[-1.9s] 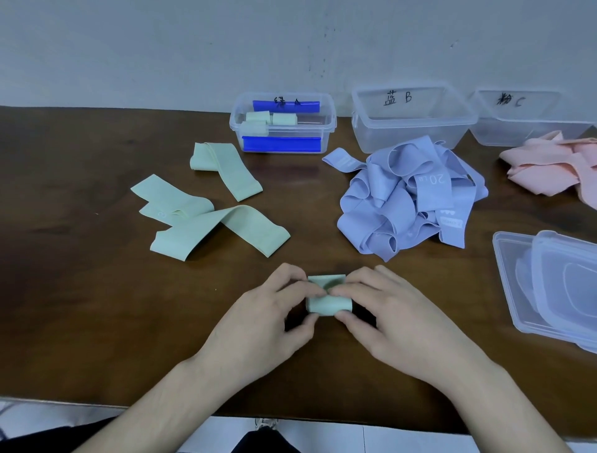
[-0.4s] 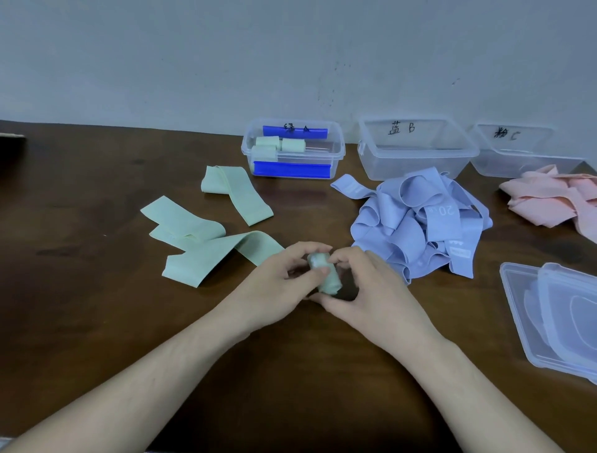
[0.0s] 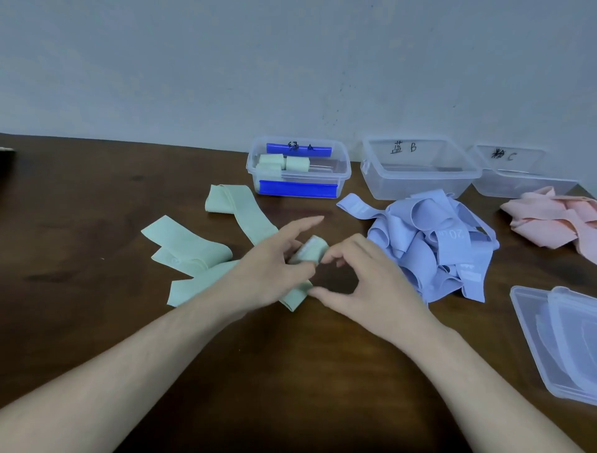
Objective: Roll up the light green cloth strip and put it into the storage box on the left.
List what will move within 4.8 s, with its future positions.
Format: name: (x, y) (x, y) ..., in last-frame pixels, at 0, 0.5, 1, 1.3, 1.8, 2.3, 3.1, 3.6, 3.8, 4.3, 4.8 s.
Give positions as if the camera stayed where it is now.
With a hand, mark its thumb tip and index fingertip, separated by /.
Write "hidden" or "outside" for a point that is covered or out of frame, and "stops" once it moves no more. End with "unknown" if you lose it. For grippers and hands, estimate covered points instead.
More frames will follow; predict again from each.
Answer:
light green cloth strip: (311, 251) (296, 190) (304, 156) (296, 171) stops
light green cloth strip: (243, 208) (243, 208) (243, 208) (243, 208) (243, 208) (243, 208) (243, 208) (254, 227) (260, 227) (304, 215) (361, 236)
left hand: (315, 264)/(326, 215) (291, 203)/(304, 156) (268, 130)/(284, 133) (273, 151)/(293, 157) (272, 156)/(294, 161) (271, 154)/(291, 159) (264, 152)/(285, 153) (237, 229)/(266, 213) (246, 224)/(267, 215) (283, 206)/(294, 207) (363, 247)/(363, 246)
right hand: (311, 290)/(322, 266) (302, 200)/(296, 183) (308, 165)/(304, 151) (298, 177)/(295, 169) (294, 178)/(294, 167) (295, 179)/(296, 166) (299, 174)/(302, 161) (307, 170)/(302, 170) (306, 187)/(299, 187) (315, 241)/(300, 197) (373, 221)/(382, 233)

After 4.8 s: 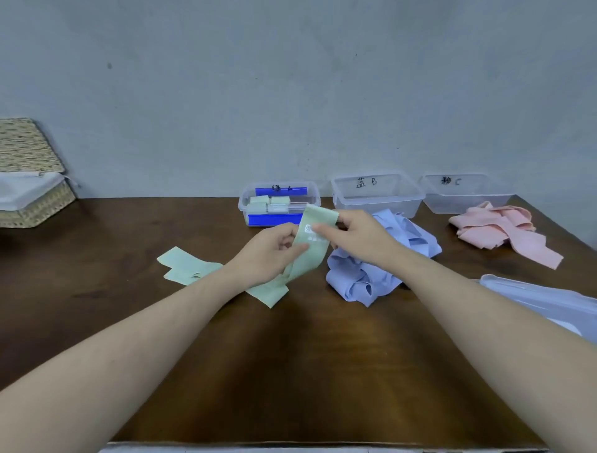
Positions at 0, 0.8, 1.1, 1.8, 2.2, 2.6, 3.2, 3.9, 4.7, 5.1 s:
light green cloth strip: (312, 239) (298, 287) (307, 293) (305, 293) (306, 299) (307, 306) (307, 306) (305, 300) (302, 292) (304, 291)
left hand: (309, 243)/(310, 244) (281, 227)/(289, 226) (289, 246)/(279, 238) (306, 358)/(307, 341) (305, 366)/(310, 357) (309, 379)/(315, 364) (312, 373)/(313, 363) (309, 349)/(317, 343) (305, 343)/(312, 333) (307, 340)/(311, 330)
right hand: (313, 225)/(326, 236) (298, 287)/(295, 280) (301, 294)/(308, 273) (321, 352)/(313, 341) (325, 357)/(314, 344) (328, 371)/(320, 367) (325, 366)/(317, 356) (324, 348)/(322, 351) (320, 330)/(313, 327) (320, 337)/(314, 330)

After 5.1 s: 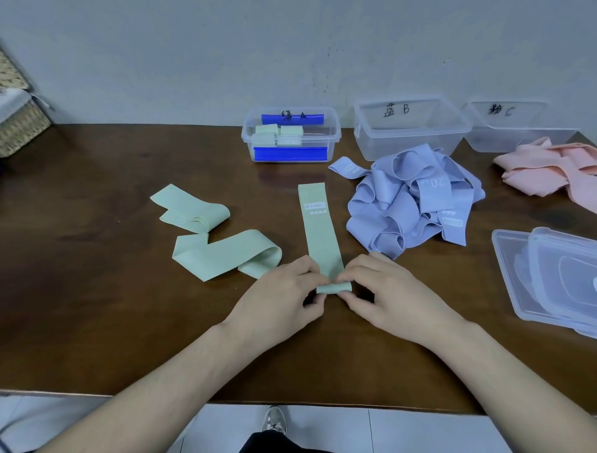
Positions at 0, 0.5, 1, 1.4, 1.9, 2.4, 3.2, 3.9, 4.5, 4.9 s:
light green cloth strip: (321, 240) (326, 261) (323, 257) (322, 250) (320, 245) (327, 249) (334, 279) (332, 271) (331, 265) (331, 262)
left hand: (325, 296)/(330, 285) (326, 321)/(330, 311) (326, 313)/(328, 298) (320, 298)/(325, 288) (318, 293)/(323, 279) (319, 296)/(326, 280) (327, 320)/(332, 304) (329, 304)/(332, 294) (325, 293)/(331, 281) (327, 298)/(334, 279)
right hand: (341, 294)/(333, 285) (343, 314)/(334, 307) (340, 310)/(333, 299) (340, 300)/(331, 289) (339, 282)/(330, 274) (342, 294)/(333, 280) (347, 328)/(337, 311) (344, 311)/(336, 297) (343, 300)/(334, 282) (343, 287)/(333, 269)

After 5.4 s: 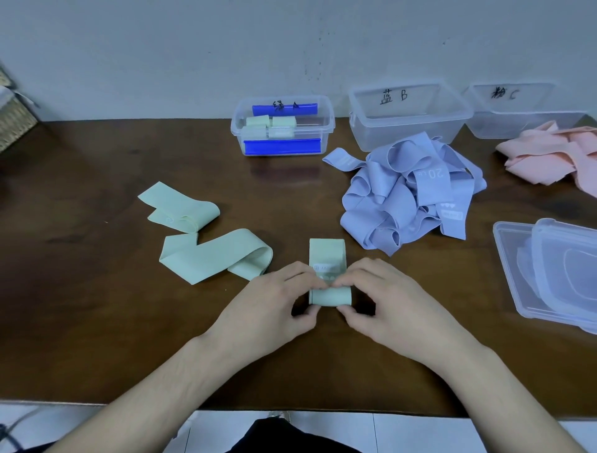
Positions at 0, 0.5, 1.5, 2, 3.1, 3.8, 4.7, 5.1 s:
light green cloth strip: (329, 278) (332, 302) (331, 286) (332, 276) (358, 279) (288, 173) (280, 100) (286, 124)
left hand: (318, 311)/(327, 291) (327, 328)/(330, 307) (324, 310)/(329, 292) (320, 287)/(329, 260) (377, 274)/(370, 262) (295, 179)/(289, 170) (257, 83)/(261, 83) (269, 123)/(281, 126)
right hand: (341, 309)/(331, 288) (345, 329)/(331, 304) (341, 301)/(334, 282) (340, 284)/(332, 265) (346, 304)/(337, 242) (275, 198)/(286, 150) (291, 98)/(294, 97) (294, 120)/(299, 123)

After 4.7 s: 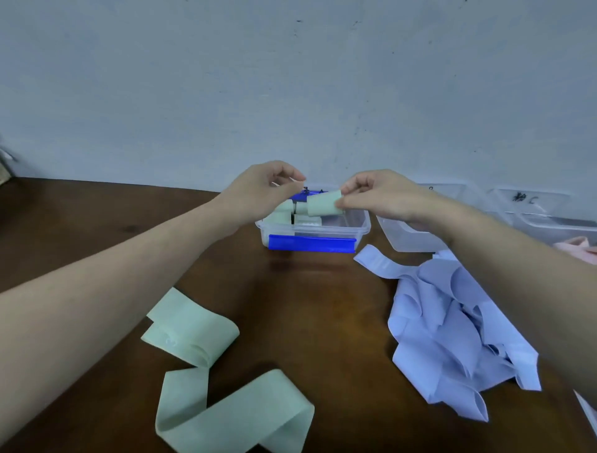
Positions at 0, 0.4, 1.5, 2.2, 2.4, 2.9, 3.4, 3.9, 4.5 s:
light green cloth strip: (325, 204) (319, 220) (311, 226) (308, 221) stops
light green cloth strip: (235, 416) (235, 416) (235, 416) (235, 416) (238, 420) (293, 341) (338, 324) (333, 358) (339, 363)
left hand: (301, 183)/(303, 182) (298, 213)/(309, 216) (299, 211)/(309, 217) (273, 341)/(264, 345) (252, 385)/(243, 393) (254, 371)/(274, 351) (288, 254)/(302, 269) (327, 280)/(344, 286) (326, 394)/(340, 390)
right hand: (337, 202)/(339, 201) (330, 218)/(332, 218) (319, 223)/(325, 228) (281, 362)/(276, 344) (272, 423)/(266, 388) (311, 329)/(324, 328) (347, 323)/(346, 326) (355, 365)/(334, 379) (348, 427)/(351, 358)

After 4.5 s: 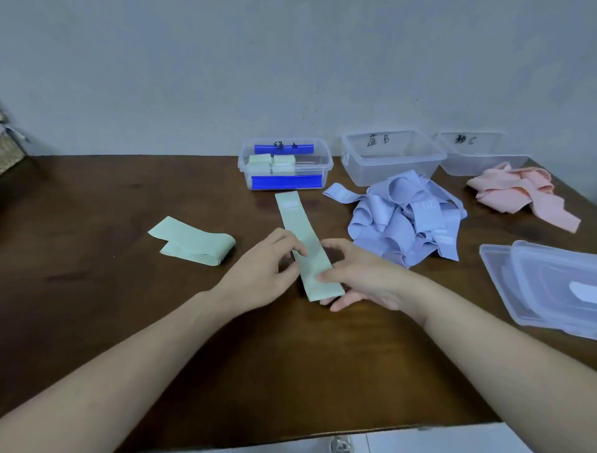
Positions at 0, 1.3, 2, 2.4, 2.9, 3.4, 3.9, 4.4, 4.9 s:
light green cloth strip: (307, 247) (311, 266) (311, 264) (310, 260) (310, 257) (308, 264) (308, 259) (306, 254) (305, 252)
left hand: (298, 264)/(307, 258) (315, 341)/(319, 336) (318, 331)/(316, 323) (316, 320)/(318, 314) (313, 317)/(318, 304) (310, 321)/(313, 315) (312, 313)/(312, 304) (307, 304)/(310, 291) (305, 302)/(309, 287)
right hand: (313, 279)/(317, 246) (332, 334)/(324, 333) (331, 328)/(326, 320) (330, 315)/(324, 313) (328, 313)/(321, 303) (330, 312)/(321, 310) (328, 312)/(320, 302) (328, 302)/(318, 291) (324, 297)/(313, 283)

